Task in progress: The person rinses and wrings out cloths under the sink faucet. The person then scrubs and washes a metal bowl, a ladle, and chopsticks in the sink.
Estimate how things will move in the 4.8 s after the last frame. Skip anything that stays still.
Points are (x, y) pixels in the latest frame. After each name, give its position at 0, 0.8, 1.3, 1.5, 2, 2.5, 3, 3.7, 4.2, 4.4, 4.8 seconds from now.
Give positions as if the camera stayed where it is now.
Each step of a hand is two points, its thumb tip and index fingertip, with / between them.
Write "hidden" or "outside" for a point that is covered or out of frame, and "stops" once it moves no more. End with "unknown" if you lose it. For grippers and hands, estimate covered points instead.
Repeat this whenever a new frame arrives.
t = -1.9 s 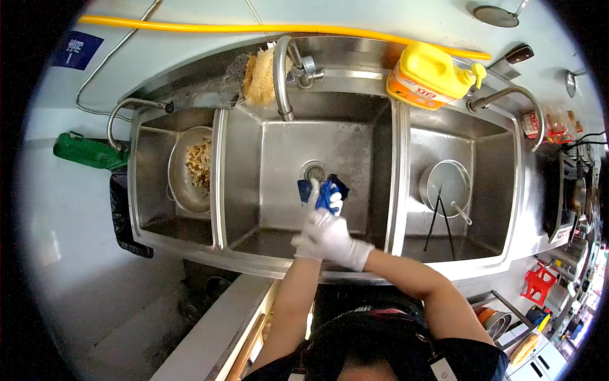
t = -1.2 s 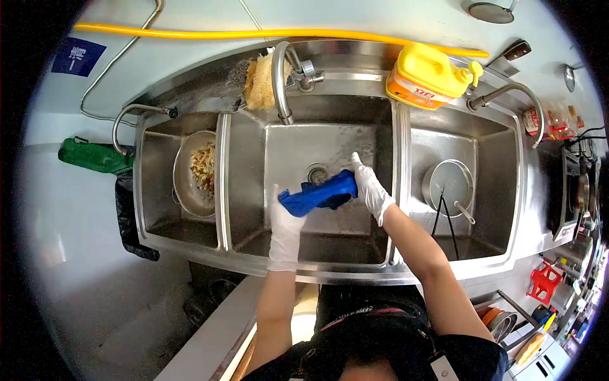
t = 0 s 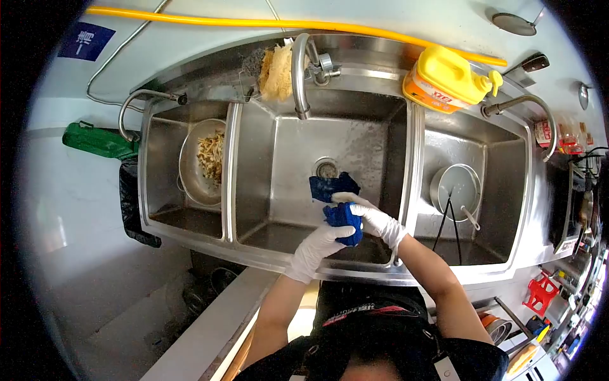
blue cloth: (344, 222) (368, 160) (387, 163) (414, 170) stops
blue cloth: (332, 186) (332, 186) (332, 186) (332, 186) (347, 178) (312, 159) (318, 129) (285, 141) (306, 161) (291, 148) (298, 150)
left hand: (349, 226)/(356, 216) (371, 167)/(362, 167) (378, 155)/(387, 176) (388, 160)/(401, 180) (339, 186)/(339, 174) (303, 144)/(312, 144) (306, 122)/(314, 120) (275, 129)/(280, 124) (298, 159)/(289, 156) (294, 136)/(296, 134) (292, 145)/(293, 146)
right hand: (351, 206)/(335, 197) (365, 138)/(362, 138) (418, 158)/(410, 150) (445, 167)/(439, 160) (465, 189)/(461, 184) (357, 98)/(355, 78) (353, 104)/(340, 92) (323, 145)/(320, 140) (314, 137)/(312, 139) (310, 158)/(316, 139) (322, 136)/(324, 127)

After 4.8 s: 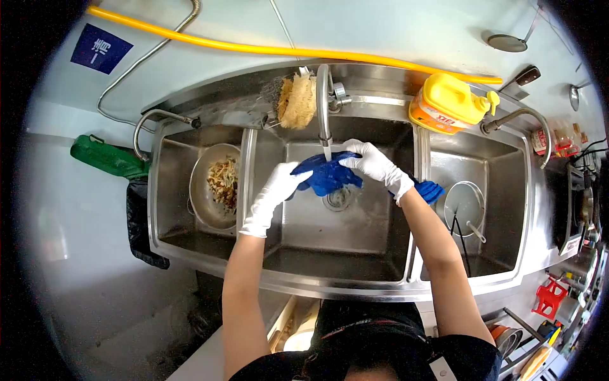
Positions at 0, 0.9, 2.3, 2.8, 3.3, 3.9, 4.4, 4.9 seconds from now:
blue cloth: (327, 174) (327, 185) (335, 173) (341, 195) (375, 186) (490, 192) (508, 156) (499, 137)
left hand: (311, 170)/(311, 172) (318, 170)/(330, 169) (322, 168)/(335, 161) (327, 185)/(341, 181) (331, 174)/(358, 173) (455, 163)/(469, 160) (483, 149)/(494, 130) (471, 116)/(483, 106)
right hand: (339, 162)/(340, 153) (321, 169)/(330, 173) (354, 108)/(349, 101) (339, 183)/(337, 182) (394, 171)/(392, 168) (494, 159)/(470, 154) (512, 120)/(507, 100) (505, 128)/(496, 104)

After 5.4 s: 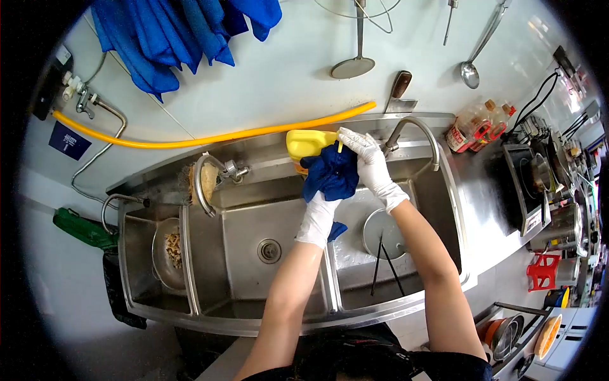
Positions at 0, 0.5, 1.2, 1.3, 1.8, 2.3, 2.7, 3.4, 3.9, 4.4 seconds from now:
blue cloth: (330, 172) (334, 213) (270, 265) (269, 261) (255, 256) (255, 267) (255, 268) (266, 267) (259, 270) (252, 273)
left hand: (326, 157)/(335, 146) (339, 195)/(349, 189) (260, 251)/(272, 242) (257, 253)/(268, 245) (244, 258)/(260, 248) (249, 264)/(259, 260) (255, 263)/(262, 260) (253, 264)/(260, 260) (247, 267)/(260, 260) (247, 266)/(260, 260)
right hand: (357, 150)/(341, 137) (351, 182)/(340, 183) (260, 248)/(260, 237) (262, 241)/(265, 239) (256, 241)/(257, 240) (251, 277)/(258, 276) (253, 257)/(258, 261) (262, 254)/(263, 250) (243, 267)/(250, 267) (245, 260)/(252, 260)

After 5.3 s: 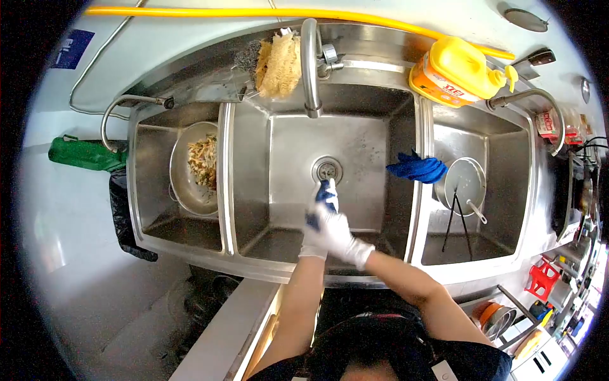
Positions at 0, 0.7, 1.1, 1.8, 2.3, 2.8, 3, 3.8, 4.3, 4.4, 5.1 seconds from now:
blue cloth: (323, 200) (326, 204) (327, 203) (330, 195) (315, 210) (334, 208) (330, 199) (348, 175) (324, 209) (322, 207) (335, 201)
left hand: (302, 192)/(323, 183) (313, 199)/(328, 192) (314, 197)/(326, 196) (300, 187)/(321, 184) (313, 199)/(324, 195) (314, 187)/(326, 191) (282, 177)/(298, 180) (309, 184)/(327, 182) (312, 191)/(325, 191) (312, 194)/(327, 192) (312, 185)/(335, 181)
right hand: (305, 228)/(310, 215) (310, 211)/(313, 210) (320, 200)/(324, 197) (337, 189)/(335, 183) (317, 216)/(321, 211) (336, 189)/(340, 187) (346, 192)/(343, 182) (361, 152)/(357, 153) (311, 229)/(318, 222) (316, 212)/(325, 210) (336, 172)/(336, 174)

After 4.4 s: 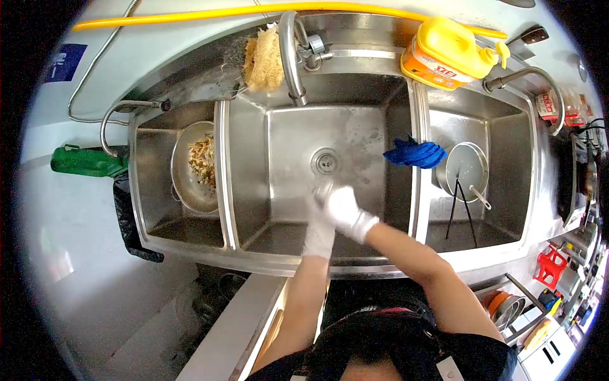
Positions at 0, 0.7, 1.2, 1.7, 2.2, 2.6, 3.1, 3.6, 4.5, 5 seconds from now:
blue cloth: (320, 197) (332, 190) (331, 200) (319, 190) (338, 181) (326, 185) (330, 185) (335, 185) (319, 176) (311, 171)
left hand: (309, 185)/(323, 182) (308, 176)/(332, 170) (312, 180)/(329, 175) (308, 184)/(322, 182) (295, 167)/(309, 181) (319, 179)/(326, 176) (311, 180)/(327, 178) (330, 173)/(319, 154) (318, 174)/(329, 170) (279, 150)/(292, 158)
right hand: (313, 202)/(322, 200) (332, 161)/(333, 163) (317, 180)/(325, 183) (318, 184)/(325, 187) (347, 171)/(349, 170) (312, 217)/(315, 213) (322, 188)/(325, 188) (335, 183)/(338, 183) (320, 175)/(320, 162) (318, 164)/(319, 148)

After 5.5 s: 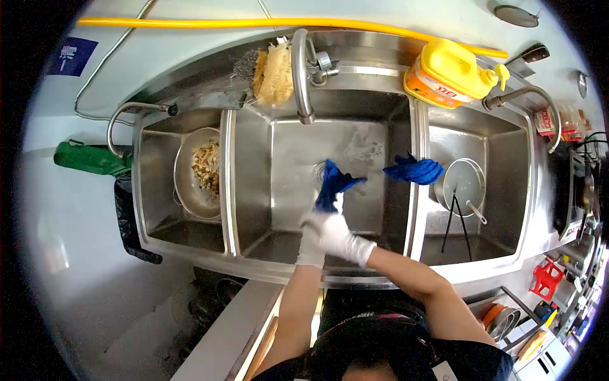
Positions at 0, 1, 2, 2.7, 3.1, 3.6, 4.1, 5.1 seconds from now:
blue cloth: (334, 185) (326, 191) (324, 206) (342, 195) (337, 189) (333, 198) (329, 207) hidden
left hand: (331, 197)/(327, 191) (286, 187)/(302, 178) (309, 196)/(324, 198) (314, 189)/(315, 184) (310, 185)/(328, 182) (313, 188)/(333, 183) (314, 188)/(331, 187) (313, 182)/(331, 181)
right hand: (309, 228)/(308, 225) (339, 210)/(338, 202) (317, 213)/(323, 216) (361, 187)/(358, 183) (346, 182)/(339, 169) (325, 190)/(331, 194) (330, 185)/(334, 191) (326, 192)/(329, 190)

